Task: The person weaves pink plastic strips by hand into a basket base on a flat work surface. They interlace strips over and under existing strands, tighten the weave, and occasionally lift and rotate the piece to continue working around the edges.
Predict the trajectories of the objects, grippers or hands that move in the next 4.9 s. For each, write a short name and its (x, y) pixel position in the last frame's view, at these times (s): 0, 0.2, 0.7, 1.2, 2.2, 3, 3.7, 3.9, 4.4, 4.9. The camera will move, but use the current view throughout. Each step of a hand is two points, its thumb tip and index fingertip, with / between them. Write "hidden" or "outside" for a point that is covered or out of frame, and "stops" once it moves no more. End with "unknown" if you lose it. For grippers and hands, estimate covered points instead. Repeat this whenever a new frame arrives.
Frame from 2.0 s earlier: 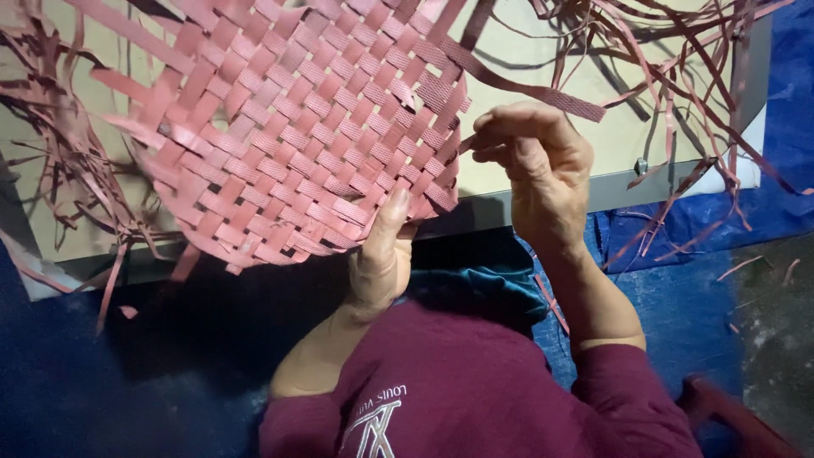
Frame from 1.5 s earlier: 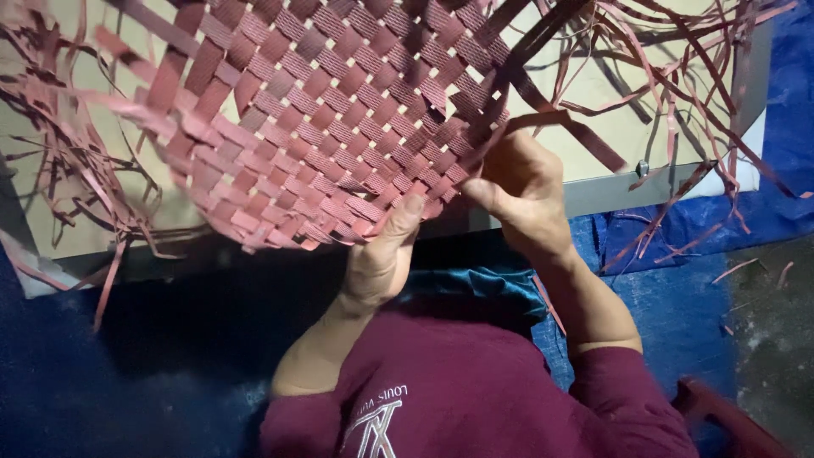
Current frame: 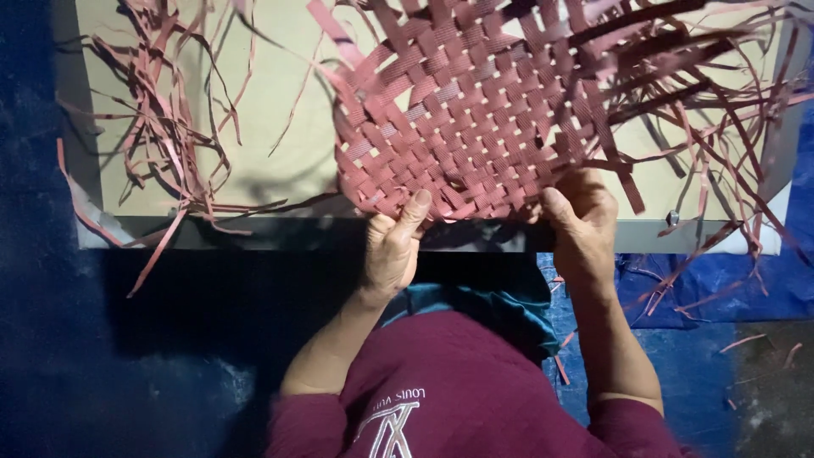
pink woven basket base: (464, 114) (430, 91) (590, 55) (484, 153) (457, 176) (453, 189) (449, 189) (446, 189) (440, 186) (435, 183)
left hand: (428, 197)/(422, 178) (408, 176)/(391, 149) (570, 173)/(580, 153) (401, 117)/(399, 73) (457, 146)/(441, 73) (474, 169)/(451, 89) (417, 92)/(418, 60) (355, 86)/(369, 57) (356, 75)/(364, 43) (366, 175)/(370, 141)
right hand: (540, 184)/(536, 195) (558, 185)/(583, 178) (548, 215)/(554, 189) (558, 191)/(555, 149) (528, 150)/(538, 110) (512, 149)/(504, 101) (495, 149)/(494, 102) (501, 140)/(494, 103) (504, 141)/(489, 106) (495, 139)/(484, 104)

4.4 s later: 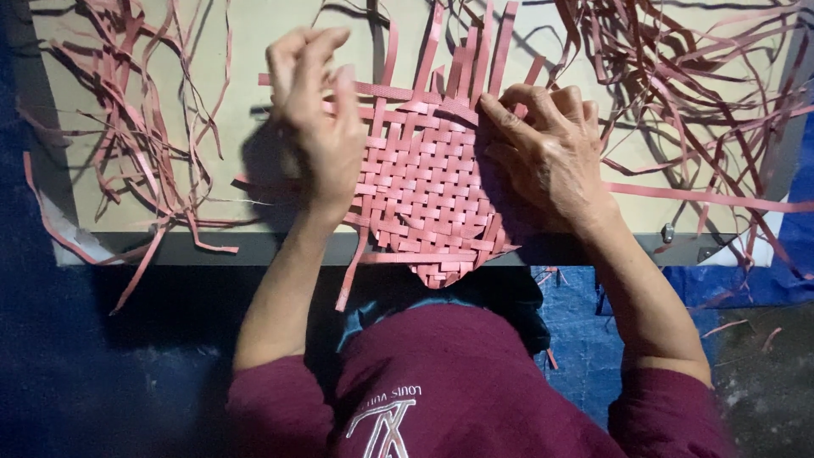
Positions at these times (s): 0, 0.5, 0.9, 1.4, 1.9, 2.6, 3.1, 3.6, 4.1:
pink woven basket base: (430, 182) (425, 180) (431, 179) (438, 175) (459, 188) (472, 197) stops
left hand: (337, 65)/(345, 31) (352, 174)/(355, 135) (350, 161)/(359, 137) (383, 195)/(381, 138) (472, 149)/(488, 96) (520, 163)/(528, 124) (520, 160)/(551, 147) (493, 180)/(524, 148) (502, 178)/(505, 170)
right hand: (498, 135)/(483, 97) (489, 131)/(477, 95) (486, 132)/(481, 93) (494, 129)/(492, 87) (534, 165)/(556, 123) (590, 159)/(607, 138) (548, 219)/(585, 174) (553, 211)/(579, 174) (550, 194)/(558, 174)

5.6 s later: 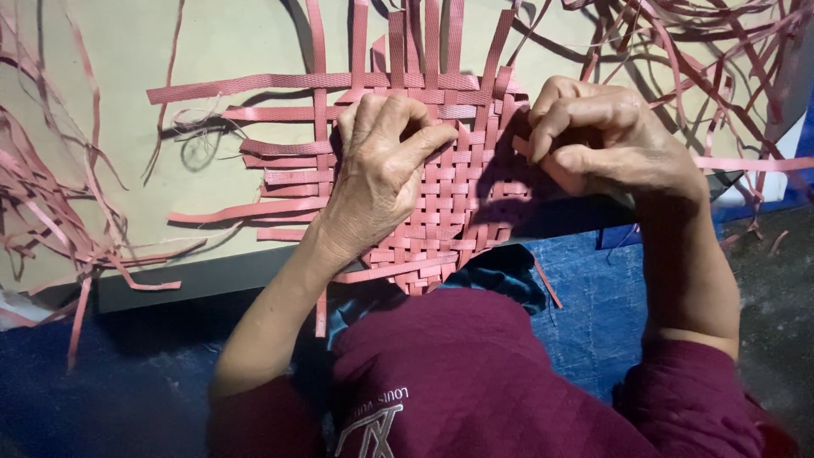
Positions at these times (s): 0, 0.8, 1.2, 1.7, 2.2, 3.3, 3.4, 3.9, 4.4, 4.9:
left hand: (410, 140)/(455, 131) (414, 141)/(455, 137) (442, 146)/(474, 125) (419, 153)/(477, 141) (428, 148)/(479, 140) (485, 148)/(467, 121) (460, 116)/(464, 123) (464, 136)/(458, 129) (477, 136)/(460, 135) (439, 148)/(452, 152)
right hand: (555, 163)/(533, 157) (536, 125)/(562, 144) (530, 122)/(551, 131) (532, 112)/(552, 130) (523, 106)/(545, 124) (518, 132)/(525, 141) (536, 124)/(523, 130) (505, 148)/(523, 141) (500, 130)/(529, 132) (503, 129)/(536, 128)

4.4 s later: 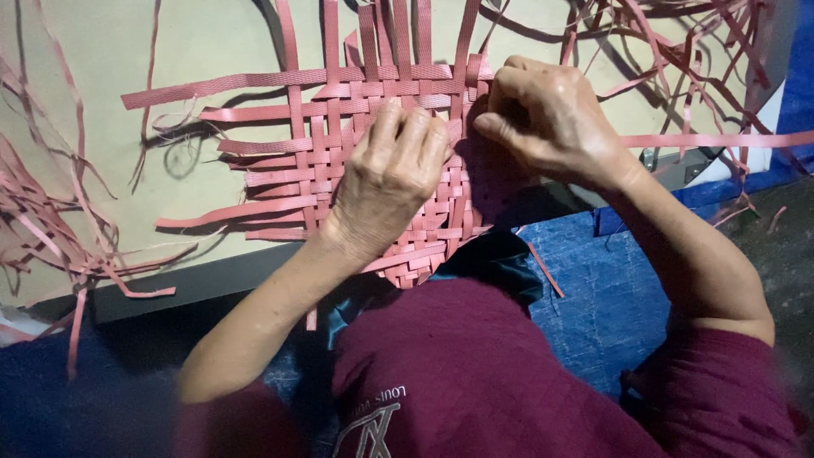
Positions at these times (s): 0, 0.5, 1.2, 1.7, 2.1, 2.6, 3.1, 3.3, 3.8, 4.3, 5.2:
pink woven basket base: (399, 170) (397, 170) (386, 164) (386, 162) (385, 163) (388, 162) (389, 158) (389, 155) (394, 162) (399, 166) (398, 184)
left hand: (450, 125)/(433, 125) (415, 139)/(427, 142) (391, 134)/(410, 138) (417, 126)/(407, 139) (391, 110)/(402, 112) (371, 102)/(377, 125) (366, 108)/(368, 133) (385, 95)/(378, 123) (392, 97)/(382, 86) (453, 138)/(423, 59) (296, 112)/(273, 88)
right hand: (474, 117)/(504, 118) (478, 116)/(510, 113) (473, 124)/(486, 116) (468, 125)/(497, 122) (461, 114)/(491, 115) (473, 160)/(484, 110) (472, 145)/(484, 113) (507, 123)/(503, 50) (517, 117)/(519, 87) (473, 157)/(483, 86) (490, 132)/(484, 81)

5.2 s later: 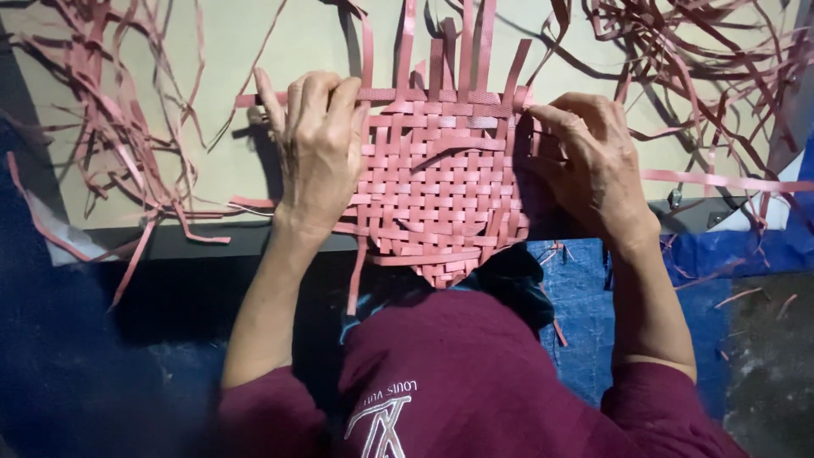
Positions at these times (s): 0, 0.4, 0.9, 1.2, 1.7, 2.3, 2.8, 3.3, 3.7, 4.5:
pink woven basket base: (443, 182) (441, 173) (438, 177) (433, 178) (425, 180) (418, 187) (416, 194) (413, 192) (415, 195) (427, 191)
left hand: (367, 107)/(357, 82) (376, 27)/outside (368, 32)/outside (363, 42)/(366, 11) (329, 33)/outside (379, 203)/(351, 173) (357, 212)/(333, 165) (347, 176)/(340, 151) (345, 185)/(345, 158) (464, 179)/(455, 112)
right hand: (529, 152)/(534, 103) (536, 150)/(523, 109) (528, 148)/(516, 117) (517, 145)/(509, 119) (506, 156)/(502, 120) (483, 187)/(499, 132) (465, 186)/(486, 133) (460, 188)/(483, 132) (462, 192)/(488, 131) (465, 192)/(469, 114)

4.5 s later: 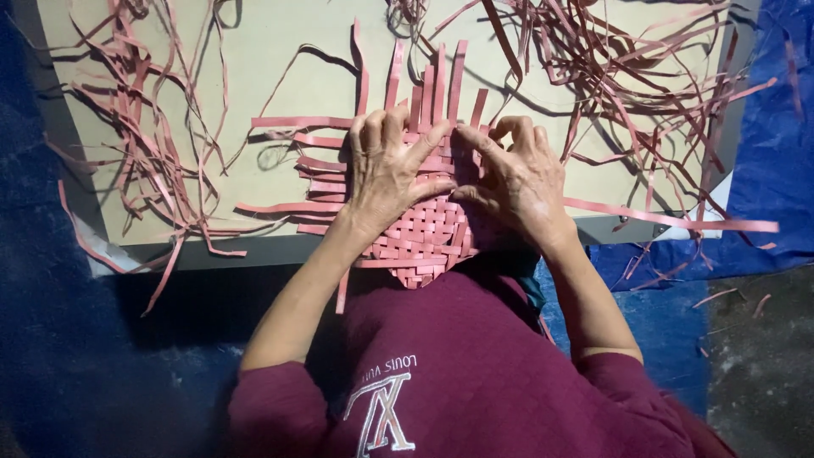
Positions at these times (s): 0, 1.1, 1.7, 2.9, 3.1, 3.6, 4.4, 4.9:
left hand: (457, 185)/(447, 121) (462, 181)/(452, 129) (466, 185)/(453, 127) (432, 140)/(421, 102) (428, 161)/(443, 145) (460, 178)/(453, 154) (452, 172)/(414, 105) (445, 174)/(398, 109)
right hand: (458, 198)/(460, 123) (496, 141)/(491, 124) (546, 86)/(553, 71) (532, 160)/(540, 144) (501, 176)/(492, 153) (490, 173)/(488, 150) (484, 173)/(482, 151) (469, 132)/(467, 134)

